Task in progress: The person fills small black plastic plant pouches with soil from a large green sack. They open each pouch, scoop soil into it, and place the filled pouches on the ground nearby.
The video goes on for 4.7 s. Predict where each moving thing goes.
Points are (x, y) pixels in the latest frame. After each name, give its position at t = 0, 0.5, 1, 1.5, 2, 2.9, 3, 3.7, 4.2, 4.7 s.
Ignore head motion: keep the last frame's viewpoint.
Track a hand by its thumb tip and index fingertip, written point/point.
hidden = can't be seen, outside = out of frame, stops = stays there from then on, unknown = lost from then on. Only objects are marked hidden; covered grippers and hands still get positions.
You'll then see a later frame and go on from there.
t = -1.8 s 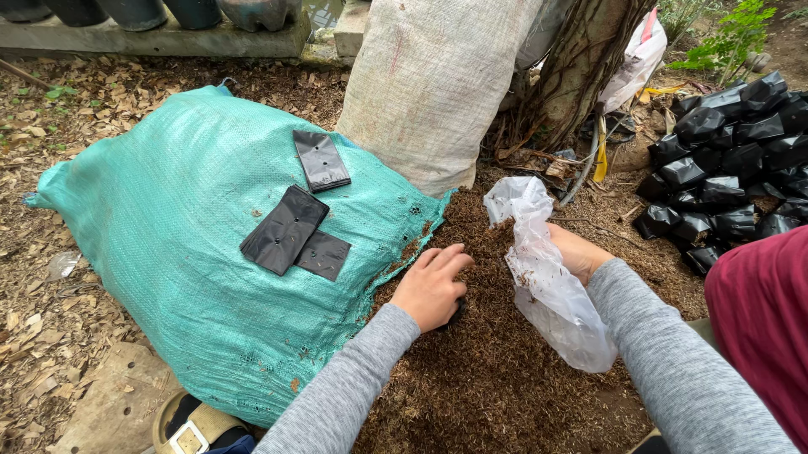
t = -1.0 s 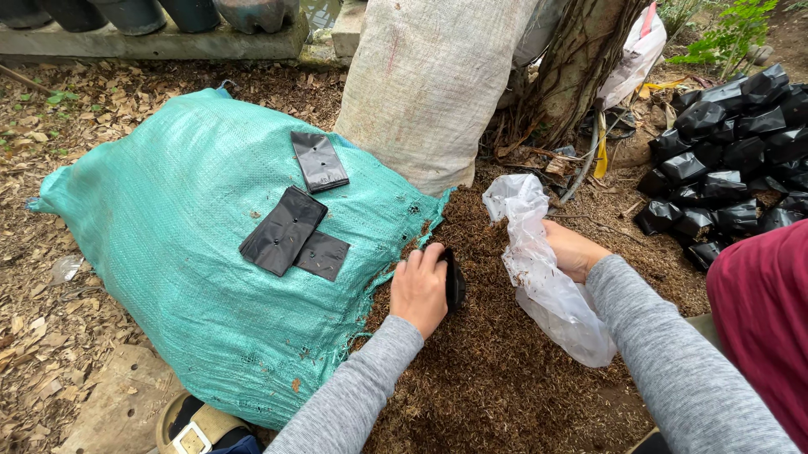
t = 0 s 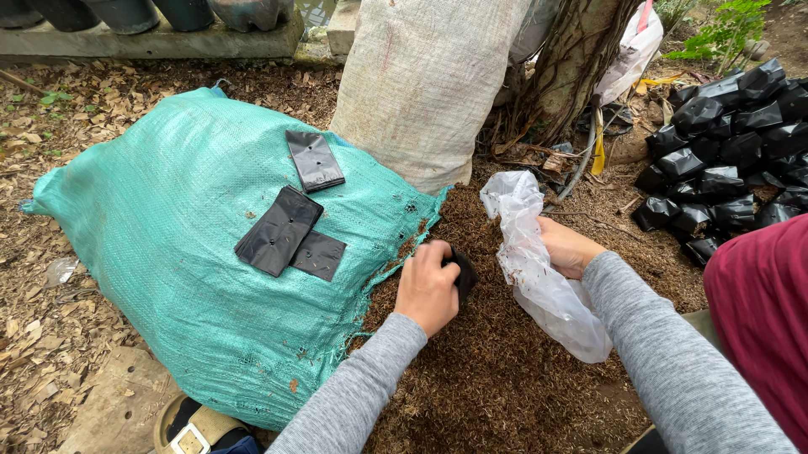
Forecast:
small black plastic plant pouch: (462, 275) (461, 269) (460, 305) (462, 305) (470, 290) (466, 290) (466, 286) (460, 289) (454, 284) (438, 274)
translucent white plastic bag: (539, 270) (541, 271) (544, 269) (543, 270) (551, 271) (529, 275) (527, 275) (517, 268) (542, 264) (548, 328)
left hand: (452, 281)/(452, 276) (443, 275)/(447, 261) (448, 290)/(457, 291) (440, 280)/(450, 278) (445, 287)/(457, 267) (455, 294)/(444, 275) (456, 293)/(449, 263) (453, 296)/(440, 267) (432, 277)/(429, 262) (418, 270)/(419, 249)
right hand: (510, 242)/(509, 225) (512, 240)/(509, 223) (513, 239)/(509, 223) (513, 237)/(511, 222) (520, 232)/(514, 217) (509, 234)/(494, 232) (509, 234)/(493, 235) (501, 236)/(487, 241) (534, 246)/(527, 250) (501, 343)/(486, 289)

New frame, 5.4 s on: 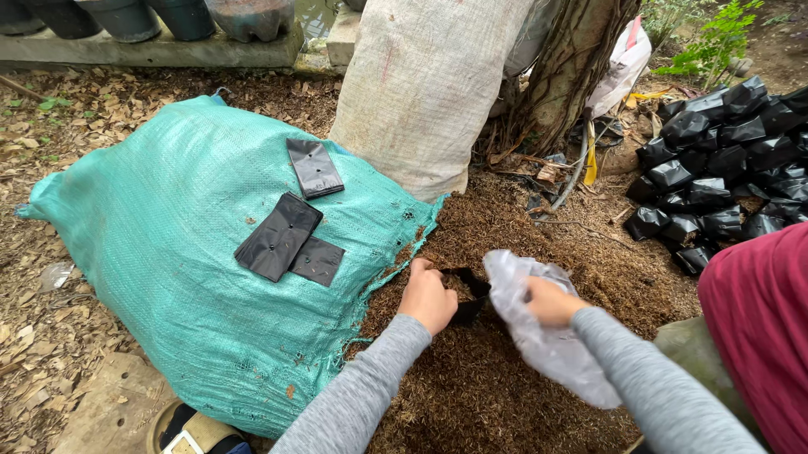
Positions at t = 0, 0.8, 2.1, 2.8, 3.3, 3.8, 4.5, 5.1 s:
small black plastic plant pouch: (465, 295) (467, 295) (448, 284) (443, 282) (445, 282) (445, 287) (442, 267) (456, 340)
translucent white plastic bag: (545, 330) (554, 282) (538, 299) (540, 332) stops
left hand: (447, 294)/(439, 279) (451, 295)/(454, 265) (432, 285)/(429, 258) (422, 284)/(422, 260) (424, 285)/(427, 262) (423, 282)/(426, 258) (402, 262)/(398, 239) (425, 308)/(454, 316)
right hand: (520, 313)/(518, 303) (528, 250)/(523, 249) (514, 272)/(510, 264) (463, 282)/(471, 266) (465, 278)/(470, 275) (466, 276)/(471, 273) (467, 237)/(472, 243) (449, 303)/(453, 291)

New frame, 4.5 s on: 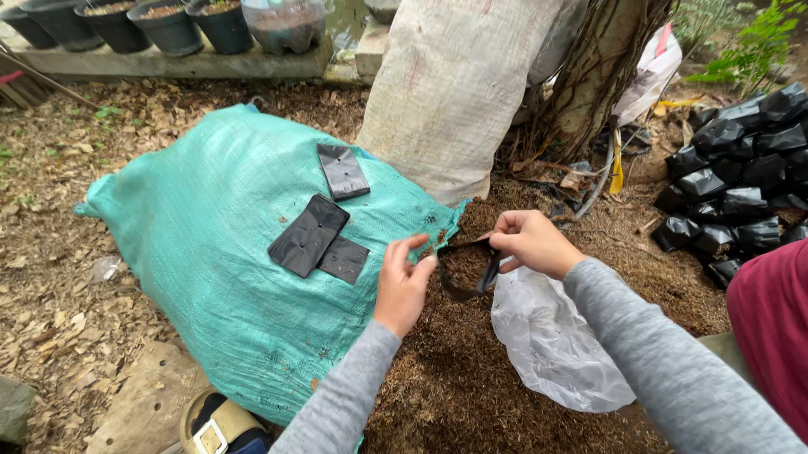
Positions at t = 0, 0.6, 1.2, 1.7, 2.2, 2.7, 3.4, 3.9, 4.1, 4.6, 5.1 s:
small black plastic plant pouch: (467, 267) (480, 338) (470, 311) (479, 312) (480, 310) (448, 275) (438, 269) (467, 294) (466, 294) (487, 315) (476, 308)
left hand: (429, 261)/(425, 239) (450, 306)/(478, 315) (442, 314)/(474, 302) (460, 349)/(465, 278) (473, 350)/(466, 272) (458, 321)/(434, 259) (451, 313)/(412, 258) (476, 337)/(434, 268) (479, 338)/(437, 267) (441, 294)/(483, 299) (448, 319)/(470, 297)
right hand: (492, 239)/(497, 245) (474, 299)/(478, 289) (476, 277)/(490, 268) (478, 276)/(484, 269) (487, 272)/(486, 273) (506, 240)/(508, 235) (483, 298)/(483, 289) (469, 277)/(471, 257) (481, 266)/(469, 266) (479, 277)/(468, 275) (491, 288)/(482, 277)

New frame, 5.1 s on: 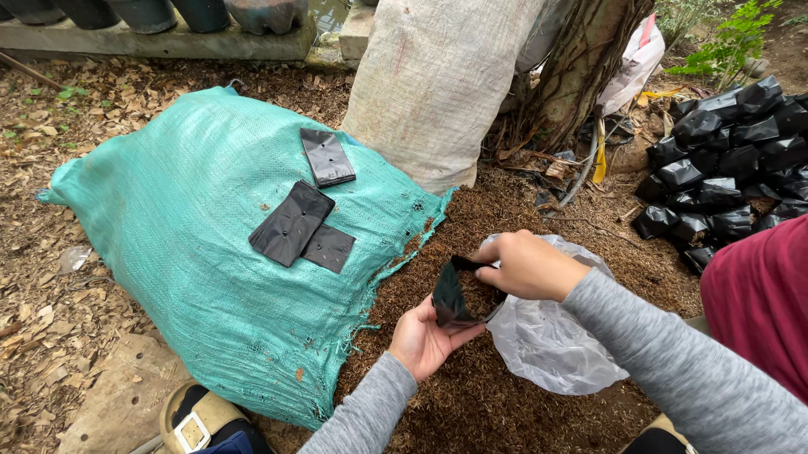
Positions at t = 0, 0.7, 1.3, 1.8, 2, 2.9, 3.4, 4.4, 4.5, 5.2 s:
small black plastic plant pouch: (467, 295) (451, 292) (444, 289) (450, 291) (447, 291) (445, 288) (448, 273) (461, 294) (460, 292) (464, 299)
translucent white plastic bag: (553, 320) (557, 316) (544, 305) (521, 293) (518, 293) (526, 296) stops
left hand: (439, 306)/(461, 284) (415, 279)/(443, 277) (409, 277)/(430, 270) (418, 283)/(437, 272) (416, 278)/(442, 273) (413, 281)/(424, 263) (409, 275)/(416, 261) (470, 329)/(448, 270) (464, 329)/(446, 273) (471, 333)/(452, 280)
right hand: (482, 274)/(474, 263) (505, 322)/(500, 274) (512, 278)/(507, 268) (490, 269)/(478, 257) (498, 265)/(486, 255) (441, 282)/(460, 237) (459, 261)/(475, 264) (473, 264)/(486, 268) (472, 266)/(486, 267) (478, 276)/(489, 281)

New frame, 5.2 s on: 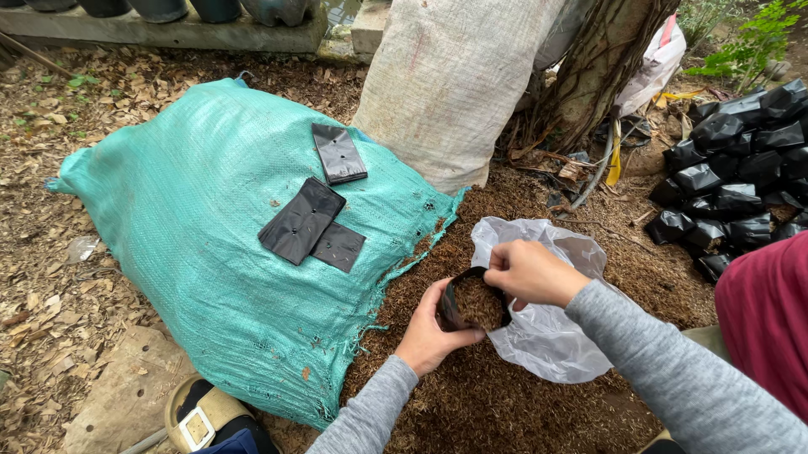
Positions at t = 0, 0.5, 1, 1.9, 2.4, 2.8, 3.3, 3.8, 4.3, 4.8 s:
small black plastic plant pouch: (475, 303) (474, 303) (463, 288) (483, 305) (497, 310) (468, 286) (479, 288) (452, 292) (427, 289) (433, 290)
translucent white plastic bag: (545, 305) (545, 305) (545, 305) (545, 305) (545, 305) (545, 305) (545, 305) (545, 305) (551, 298) (533, 293)
left hand: (481, 338)/(462, 282) (484, 339)/(466, 285) (478, 326)/(458, 279) (490, 322)/(478, 295) (502, 327)/(500, 308) (467, 310)/(444, 264) (422, 280)/(434, 267) (421, 283)/(453, 285) (394, 287)/(410, 287) (399, 287)/(413, 283)
right hand: (490, 279)/(501, 284) (495, 279)/(499, 277) (501, 304)/(500, 292) (494, 285)/(493, 275) (496, 284)/(495, 274) (492, 270)/(502, 277) (506, 246)/(506, 254) (476, 319)/(458, 295) (501, 311)/(500, 275) (511, 282)/(510, 272)

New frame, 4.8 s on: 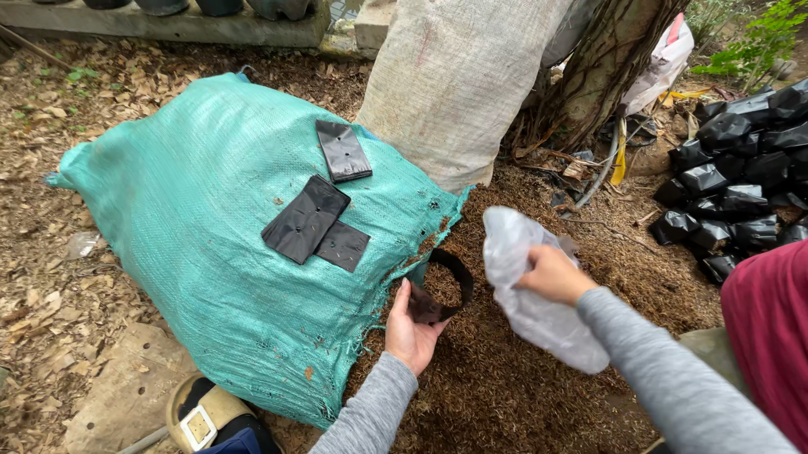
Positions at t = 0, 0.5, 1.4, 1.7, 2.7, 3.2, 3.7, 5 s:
small black plastic plant pouch: (438, 286) (467, 293) (449, 280) (466, 283) (488, 291) (475, 283) (465, 278) (544, 263)
translucent white plastic bag: (539, 293) (536, 281) (553, 308) stops
left hand: (404, 283)/(418, 278) (434, 285)/(448, 276) (407, 269)/(435, 260) (422, 278)/(457, 270) (460, 302)/(472, 289) (454, 303)/(464, 284) (450, 306)/(432, 269) (511, 309)/(502, 250)
right hand: (517, 280)/(516, 270) (529, 281)/(506, 267) (504, 252)/(502, 250) (492, 272)/(504, 271) (488, 266)/(496, 253) (493, 267)/(507, 265) (492, 274)/(507, 275) (570, 234)/(550, 238)

